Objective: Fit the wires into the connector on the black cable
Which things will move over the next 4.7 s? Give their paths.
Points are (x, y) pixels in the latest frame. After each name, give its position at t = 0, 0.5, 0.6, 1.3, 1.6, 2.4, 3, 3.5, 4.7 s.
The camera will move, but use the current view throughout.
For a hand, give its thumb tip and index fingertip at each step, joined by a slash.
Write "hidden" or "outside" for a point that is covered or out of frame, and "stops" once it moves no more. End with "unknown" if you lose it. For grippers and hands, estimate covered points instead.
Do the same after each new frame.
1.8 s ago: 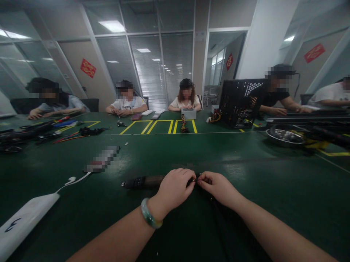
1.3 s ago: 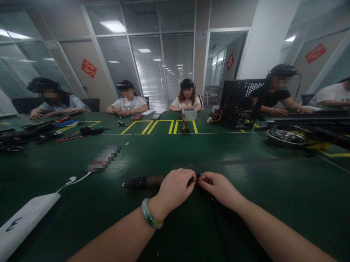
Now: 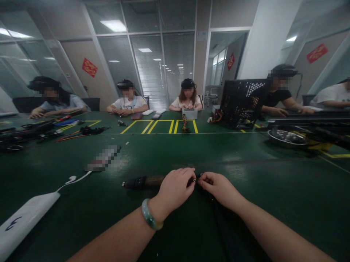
left hand: (194, 183)/(195, 180) (194, 184)/(196, 181) (194, 184)/(196, 180) (195, 183)/(196, 180) (193, 183)/(195, 180) (194, 183)/(196, 180) (195, 182)/(197, 180) (195, 184)/(197, 178) (197, 192)/(198, 187)
right hand: (201, 182)/(200, 185) (200, 182)/(199, 186) (201, 182)/(199, 185) (200, 183)/(199, 185) (201, 183)/(199, 185) (200, 183)/(198, 186) (200, 183)/(199, 186) (200, 182)/(199, 185) (201, 190)/(201, 190)

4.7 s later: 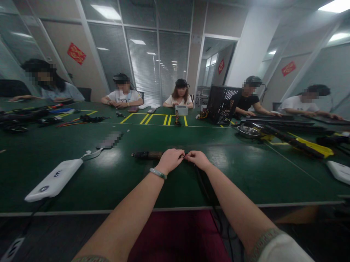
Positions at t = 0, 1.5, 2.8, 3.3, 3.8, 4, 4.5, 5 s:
black cylindrical tool with attached cable: (158, 155) (158, 155) (269, 160) (301, 167) (304, 169) (305, 170) (300, 174) (231, 177)
left hand: (183, 158)/(184, 156) (184, 158)/(184, 157) (186, 159)/(187, 155) (185, 161)/(187, 157) (185, 160)/(187, 156) (184, 160)/(187, 156) (186, 163)/(187, 156) (210, 197)/(219, 174)
right hand: (186, 158)/(186, 159) (186, 158)/(187, 159) (300, 177)/(302, 180) (340, 197)/(344, 199) unknown

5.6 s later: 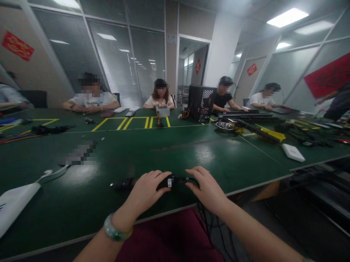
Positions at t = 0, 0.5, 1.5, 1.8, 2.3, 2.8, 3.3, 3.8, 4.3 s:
black cylindrical tool with attached cable: (145, 183) (142, 176) (135, 162) stops
left hand: (170, 188)/(171, 173) (166, 181)/(168, 169) (157, 161)/(158, 152) (158, 162)/(158, 152) (167, 158)/(167, 156) stops
right hand: (189, 184)/(186, 172) (204, 227)/(208, 216) (182, 167)/(179, 161) (177, 163)/(176, 164) (173, 158)/(172, 155) (175, 161)/(174, 160) (175, 157)/(175, 158) (173, 158)/(172, 160) (172, 159)/(172, 160)

